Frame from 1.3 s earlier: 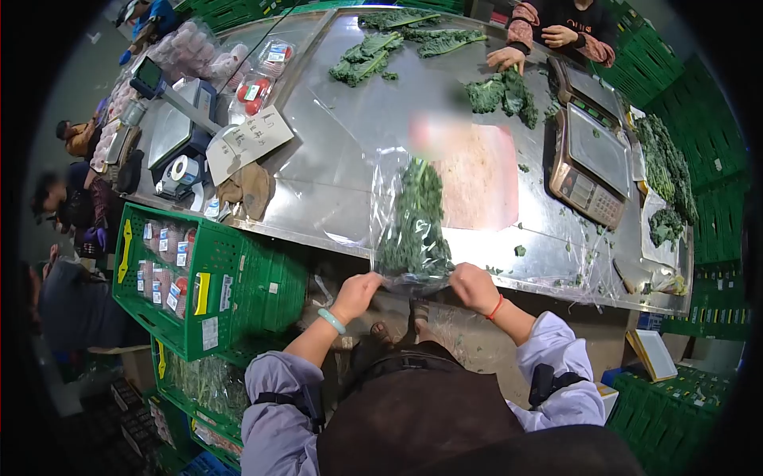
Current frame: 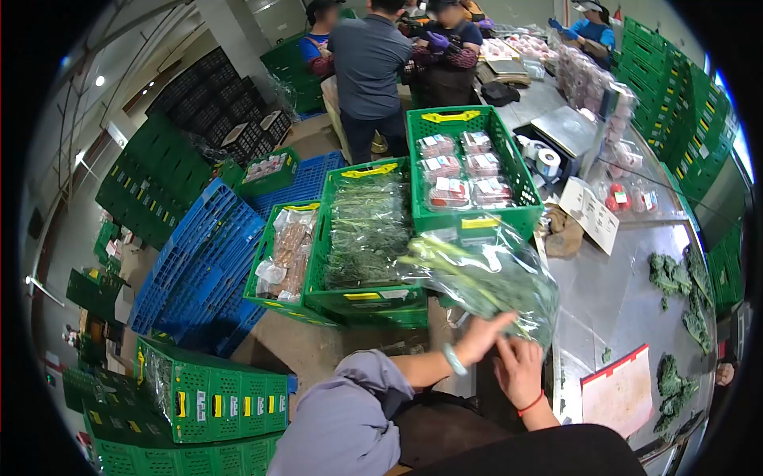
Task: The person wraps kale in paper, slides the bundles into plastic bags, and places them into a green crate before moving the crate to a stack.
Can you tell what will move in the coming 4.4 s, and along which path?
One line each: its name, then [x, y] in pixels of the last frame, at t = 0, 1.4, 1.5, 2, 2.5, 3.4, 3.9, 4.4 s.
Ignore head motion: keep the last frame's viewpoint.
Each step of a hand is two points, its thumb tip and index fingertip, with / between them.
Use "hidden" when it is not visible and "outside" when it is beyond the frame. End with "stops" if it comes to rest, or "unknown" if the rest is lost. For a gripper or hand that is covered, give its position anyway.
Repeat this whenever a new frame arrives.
clear bag of kale: [486, 280] [345, 224] [342, 229] hidden hidden hidden hidden hidden
green crate full of bagged kale: [367, 238] [367, 238] [354, 231] [357, 244] [321, 241] [134, 359] [130, 377] [131, 377]
left hand: [513, 317]/[513, 305] [348, 285]/[356, 285] [333, 284]/[339, 284] [316, 244]/[309, 240] [275, 257]/[268, 246] [107, 390]/[102, 384] [126, 406]/[131, 411] [134, 418]/[135, 423]
right hand: [502, 363]/[501, 338] [355, 222]/[354, 210] [368, 225]/[366, 208] [400, 248]/[405, 242] [371, 210]/[372, 206] [122, 305]/[121, 304] [123, 339]/[125, 340] [120, 338]/[125, 341]

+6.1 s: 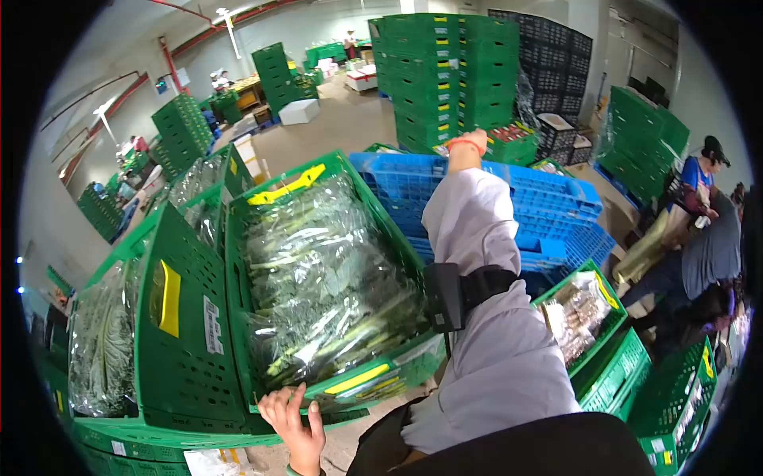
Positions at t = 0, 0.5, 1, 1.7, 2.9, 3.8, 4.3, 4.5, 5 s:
green crate full of bagged kale: [328, 286] [344, 278] [344, 278] [344, 278] hidden hidden hidden hidden hidden
green folding crate with yellow latches: hidden hidden [620, 377] [620, 377] [628, 392] [638, 393] [635, 390] [638, 384] [651, 382]
left hand: [314, 406]/[302, 389] [309, 396]/[302, 389] [390, 428]/[390, 430] [527, 371]/[522, 374] [615, 407]/[618, 402] [627, 374]/[628, 372] [626, 389]/[629, 385] [626, 389]/[630, 384] [616, 392]/[621, 389]
right hand: [452, 136]/[463, 130] [452, 140]/[448, 143] [521, 403]/[520, 413] [597, 419]/[599, 418] [646, 423]/[653, 414] [602, 436]/[602, 436] [636, 385]/[626, 385] [645, 374]/[637, 374] [629, 389]/[627, 388]

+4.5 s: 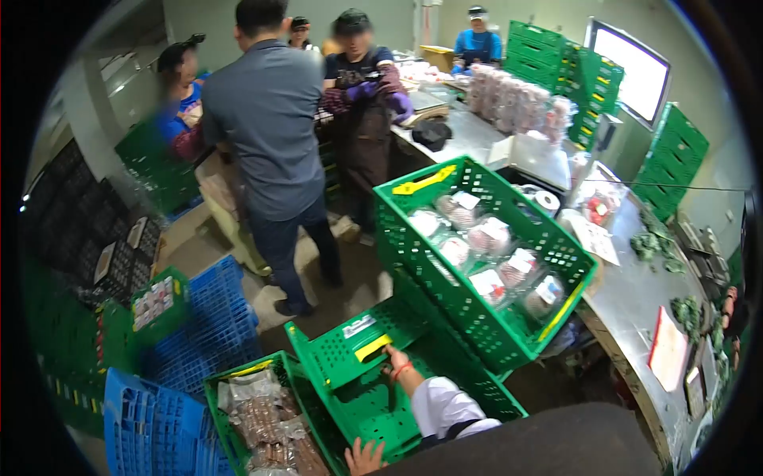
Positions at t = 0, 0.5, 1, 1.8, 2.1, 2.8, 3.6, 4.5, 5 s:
green folding crate with yellow latches: [393, 381] [398, 377] [432, 404] stops
left hand: [386, 456]/[381, 443] [386, 465]/[385, 452] [385, 460]/[380, 446] [626, 401]/[625, 390] [626, 350]/[625, 333] [610, 395]/[604, 387] outside outside outside
right hand: [385, 337]/[380, 345] [393, 430]/[391, 412] outside [659, 403]/[663, 394] [653, 392]/[657, 382] [649, 377]/[652, 363] [635, 368]/[636, 358] [631, 370]/[636, 359] [629, 372]/[634, 357]

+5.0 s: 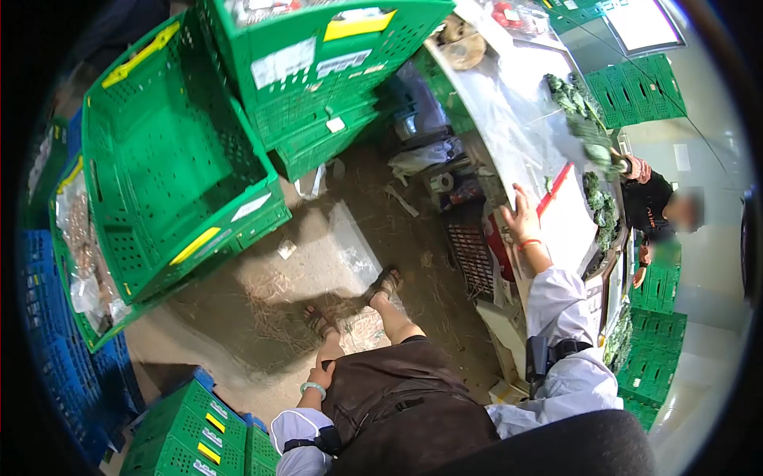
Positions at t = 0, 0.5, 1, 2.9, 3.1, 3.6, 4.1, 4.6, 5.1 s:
red and pink wrapping sheet: [566, 220] [566, 220] [566, 220] [566, 220] [566, 220] [566, 220] [554, 228] [560, 241] [564, 235]
bunch of kale leaves: [602, 208] [602, 208] [602, 208] [602, 208] [602, 208] [602, 208] [602, 202] [643, 234] [574, 232]
left hand: [334, 364]/[313, 356] [326, 331]/[315, 320] [257, 253]/[247, 232] [514, 157]/[516, 140] [533, 197]/[547, 186] [555, 204]/[555, 180] [539, 217]/[535, 208] [549, 219]/[544, 217] [555, 223]/[548, 222]
right hand: [503, 209]/[515, 190] [505, 209]/[520, 193] [502, 209]/[515, 192] [549, 289]/[557, 276] [546, 284]/[554, 272] [599, 259]/[611, 261] [599, 199]/[611, 209] [636, 245]/[652, 237] [568, 249]/[583, 247]

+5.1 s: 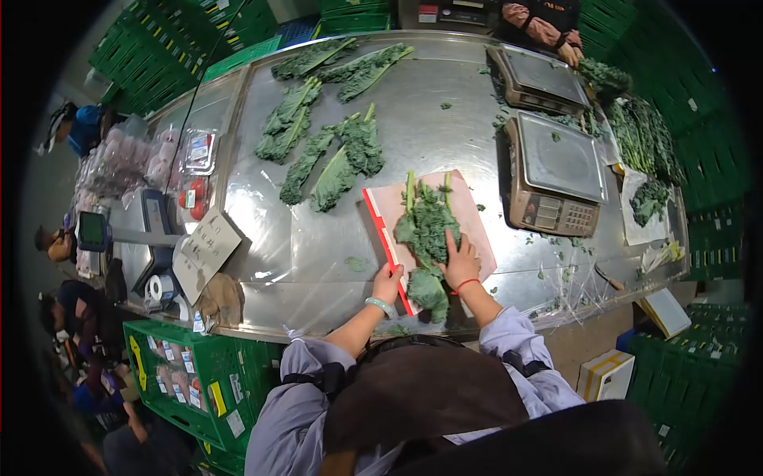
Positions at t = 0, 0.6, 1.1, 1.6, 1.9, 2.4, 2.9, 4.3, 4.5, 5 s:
red and pink wrapping sheet: [429, 238] [422, 229] [419, 268] [366, 327] [382, 310] [451, 263] [436, 260] [438, 286] [443, 279] [594, 61]
bunch of kale leaves: [427, 236] [432, 244] [433, 283] [445, 285] [452, 287] [466, 290] [446, 289] [457, 269] [465, 261] [423, 280]
clear plastic bag: hidden hidden [308, 296] [289, 278] [299, 278] [433, 258] [438, 261] [456, 307] [456, 310] [424, 301]
left hand: [400, 265]/[400, 262] [434, 249]/[436, 258] [302, 308]/[295, 297] [301, 293]/[299, 292] [336, 298]/[333, 296] [447, 302]/[434, 281] [444, 301]/[424, 276] [462, 299]/[442, 236] [465, 315]/[442, 236] [369, 249]/[375, 241]
right hand: [437, 263]/[451, 230] [434, 265]/[435, 235] [452, 307]/[440, 276] [407, 351]/[385, 327] [423, 337]/[401, 313] [478, 320]/[481, 289] [469, 297]/[467, 276] [479, 291]/[476, 275] [480, 290]/[469, 277] [659, 186]/[660, 168]

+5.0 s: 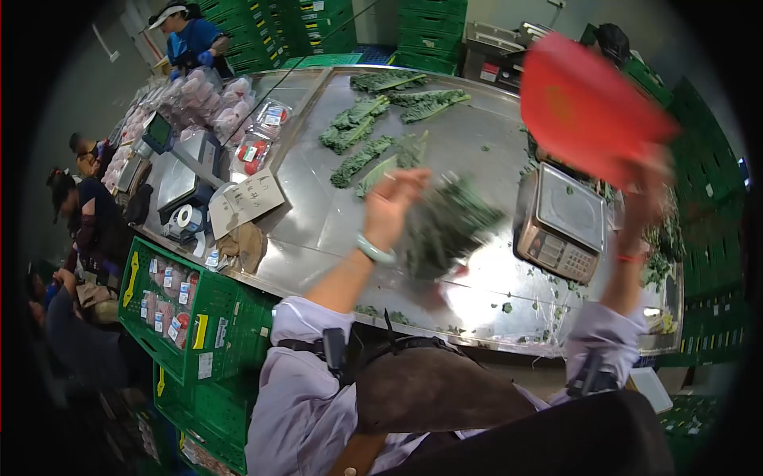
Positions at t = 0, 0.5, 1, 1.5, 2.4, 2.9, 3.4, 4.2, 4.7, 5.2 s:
red and pink wrapping sheet: [590, 109] [457, 253] [457, 253] [457, 253] [457, 253] [457, 253] [457, 253] hidden hidden hidden
bunch of kale leaves: [447, 226] [394, 290] [380, 299] [379, 305] [378, 305] [376, 295] [371, 308] [189, 455] [215, 426] [245, 422]
clear plastic bag: [446, 236] [395, 299] [383, 309] [379, 316] [378, 311] [377, 298] [370, 310] [188, 454] [214, 425] [245, 420]
left hand: [419, 185]/[424, 182] [384, 353]/[382, 341] [373, 364]/[376, 367] [376, 373]/[380, 378] [373, 372]/[375, 371] [399, 353]/[393, 339] [391, 346]/[380, 328] [209, 467]/[214, 444] [224, 435]/[229, 429] outside
right hand: [623, 181]/[622, 168] [440, 329]/[437, 316] [446, 341]/[446, 329] [386, 390]/[384, 382] [428, 347]/[425, 347] [434, 312]/[438, 318] [391, 320]/[386, 307] [226, 461]/[202, 454] [239, 411]/[226, 421] [241, 410]/[229, 401]

